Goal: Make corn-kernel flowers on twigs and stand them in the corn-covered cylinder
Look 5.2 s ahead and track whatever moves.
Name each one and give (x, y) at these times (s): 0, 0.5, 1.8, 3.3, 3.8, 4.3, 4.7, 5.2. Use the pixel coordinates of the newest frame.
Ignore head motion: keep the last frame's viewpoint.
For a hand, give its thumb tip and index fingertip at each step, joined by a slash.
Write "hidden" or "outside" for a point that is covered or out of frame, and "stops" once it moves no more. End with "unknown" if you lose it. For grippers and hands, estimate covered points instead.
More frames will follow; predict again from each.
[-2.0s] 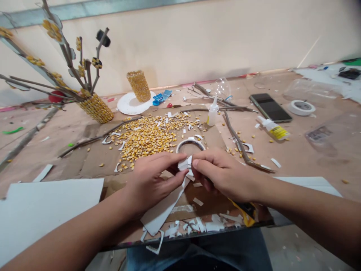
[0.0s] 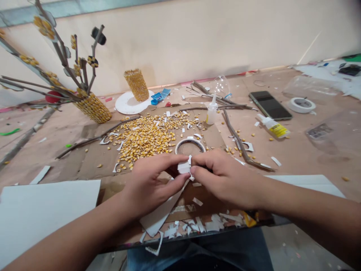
small black-and-white foam disc: (184, 168) (180, 159) (179, 164) (181, 168) (182, 170) (177, 157) (174, 152) (172, 151)
yellow utility knife: (244, 215) (222, 189) (203, 167) (208, 166) (206, 165) (203, 172) (207, 173) (204, 176)
thick brown twig: (236, 138) (236, 138) (236, 138) (236, 138) (236, 138) (236, 138) (236, 138) (229, 123)
left hand: (187, 174)/(191, 161) (189, 166)/(193, 157) (187, 171)/(188, 160) (187, 175)/(192, 168) (188, 177)/(193, 171) (183, 164)/(183, 154) (182, 158)/(180, 149) (182, 158)/(179, 145)
right hand: (191, 169)/(201, 181) (189, 159)/(196, 171) (197, 169)/(196, 173) (195, 176)/(187, 175) (193, 172)/(184, 173) (198, 179)/(193, 182) (198, 158)/(205, 161) (226, 123)/(230, 126)

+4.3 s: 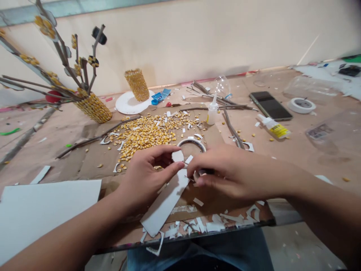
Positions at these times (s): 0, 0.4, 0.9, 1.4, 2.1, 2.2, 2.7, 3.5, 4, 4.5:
small black-and-white foam disc: (178, 157) (174, 152) (173, 151) (176, 156) stops
thick brown twig: (234, 132) (234, 132) (231, 123) (223, 132) (187, 157) (187, 157) (186, 158) (185, 157) (183, 158) (182, 159)
left hand: (184, 164)/(184, 154) (183, 158)/(180, 149) (183, 158)/(179, 145) (184, 163)/(181, 151) (184, 166)/(183, 153) (184, 166)/(182, 152) (184, 166)/(183, 154) stops
right hand: (199, 179)/(194, 182) (199, 158)/(205, 161) (226, 123)/(230, 126) (226, 130)/(219, 139) (196, 158)/(191, 159) (196, 159)/(191, 159) (196, 157)/(192, 158) (195, 156)/(192, 158) (194, 157)/(190, 159) (195, 159)/(189, 160)

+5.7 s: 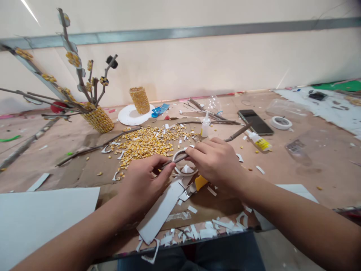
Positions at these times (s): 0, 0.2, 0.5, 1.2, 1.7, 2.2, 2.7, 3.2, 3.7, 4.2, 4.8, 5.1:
thick brown twig: (182, 158) (182, 157) (179, 162) (169, 146) (156, 156) (138, 152) (129, 161) (124, 166) (127, 171) (124, 162) (137, 154) (157, 173)
short forked twig piece: hidden hidden hidden hidden hidden hidden hidden hidden hidden (189, 146) (168, 113) hidden
left hand: (174, 166)/(172, 169) (175, 162)/(175, 157) (180, 168)/(178, 168) (153, 148)/(161, 148) (170, 160)/(169, 163) (171, 170)/(169, 170) (168, 166)/(166, 168) (176, 162)/(167, 172) (180, 175)/(179, 177) (158, 165)/(161, 163) (183, 192)/(178, 184) (194, 219)/(191, 216)
right hand: (189, 155)/(190, 154) (189, 154)/(187, 155) (181, 166)/(181, 165) (210, 132)/(206, 145) (184, 161)/(188, 170) (184, 167)/(186, 173) (183, 159)/(184, 165) (182, 159)/(187, 170) (184, 175)/(180, 181) (196, 149)/(182, 150) (169, 116)/(173, 116) (161, 169)/(162, 173)

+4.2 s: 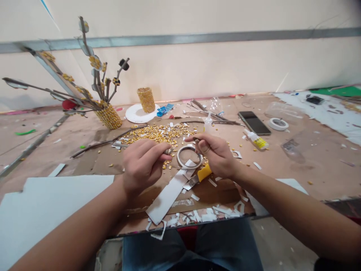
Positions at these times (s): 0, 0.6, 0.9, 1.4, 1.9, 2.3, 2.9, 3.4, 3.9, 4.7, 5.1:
small black-and-white foam disc: hidden hidden hidden (169, 123) (166, 141) (176, 157) (180, 160) stops
thick brown twig: (141, 149) (148, 145) (166, 162) (185, 163) (185, 178) (180, 201) (180, 204) (180, 203) (173, 204) stops
short forked twig piece: (195, 139) (175, 111) hidden hidden hidden hidden hidden hidden hidden hidden hidden
thin white tape roll: (190, 157) (190, 157) (190, 157) (190, 157) (190, 157) (190, 157) (192, 149) stops
left hand: (168, 153)/(171, 152) (188, 178)/(184, 172) (198, 199)/(195, 199) (158, 147)/(156, 135) (170, 141)/(167, 150) (180, 159)/(175, 165) (187, 164)/(178, 168) (186, 162)/(175, 166) (183, 161)/(174, 165) (183, 162)/(176, 166) (185, 168)/(181, 168)
right hand: (200, 141)/(188, 143) (176, 113)/(179, 114) (171, 157)/(170, 162) (180, 158)/(183, 161) (183, 166)/(187, 169) (201, 168)/(196, 167) (196, 154)/(197, 155) (193, 156)/(195, 156) (194, 154)/(195, 157) (205, 127)/(213, 124) (206, 127)/(220, 115)

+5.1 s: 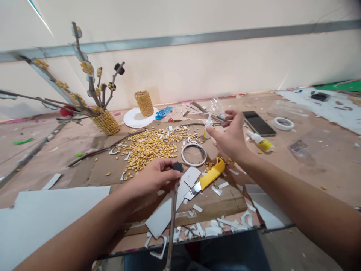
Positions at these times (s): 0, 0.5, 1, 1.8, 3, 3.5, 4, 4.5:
small black-and-white foam disc: (178, 167) (179, 170) (183, 173) (184, 172) (182, 162) (183, 160) (184, 165) (183, 166)
thick brown twig: (173, 219) (173, 223) (172, 223) (173, 220) (165, 212) hidden hidden hidden
thin white tape roll: (194, 154) (194, 154) (196, 152) (195, 153) (203, 157) (204, 158) (203, 157) (199, 159)
left hand: (186, 177)/(181, 177) (187, 181)/(185, 171) (186, 181)/(181, 157) (179, 165)/(177, 175) (188, 167)/(179, 163) (187, 168)/(183, 165) (187, 172)/(188, 172) (183, 173)/(188, 176)
right hand: (206, 131)/(221, 116) (194, 152)/(198, 150) (195, 157)/(199, 158) (188, 165)/(187, 162) (193, 160)/(191, 160) (195, 162)/(192, 161) (195, 166)/(193, 164) (196, 162)/(194, 165)

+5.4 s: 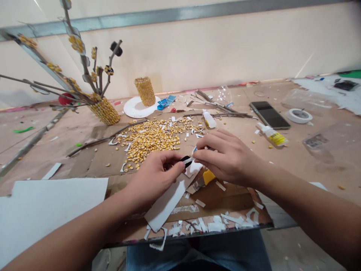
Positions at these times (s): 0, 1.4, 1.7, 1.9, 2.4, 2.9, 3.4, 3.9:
small black-and-white foam disc: (187, 161) (187, 162) (175, 151) (180, 142) (180, 151) (184, 159) (183, 161) (187, 167)
yellow utility knife: (208, 177) (208, 177) (208, 177) (208, 177) (208, 177) (210, 176) (223, 181) (218, 196)
thin white tape roll: (204, 153) (213, 146) (219, 140) (222, 137) (200, 145) stops
left hand: (188, 164)/(189, 172) (191, 163)/(184, 174) (183, 152)/(174, 165) (179, 145)/(177, 154) (180, 160)/(178, 155) (186, 163)/(184, 166) (186, 162)/(185, 170) (187, 169)/(190, 174)
right hand: (200, 155)/(197, 160) (201, 164)/(191, 163) unknown

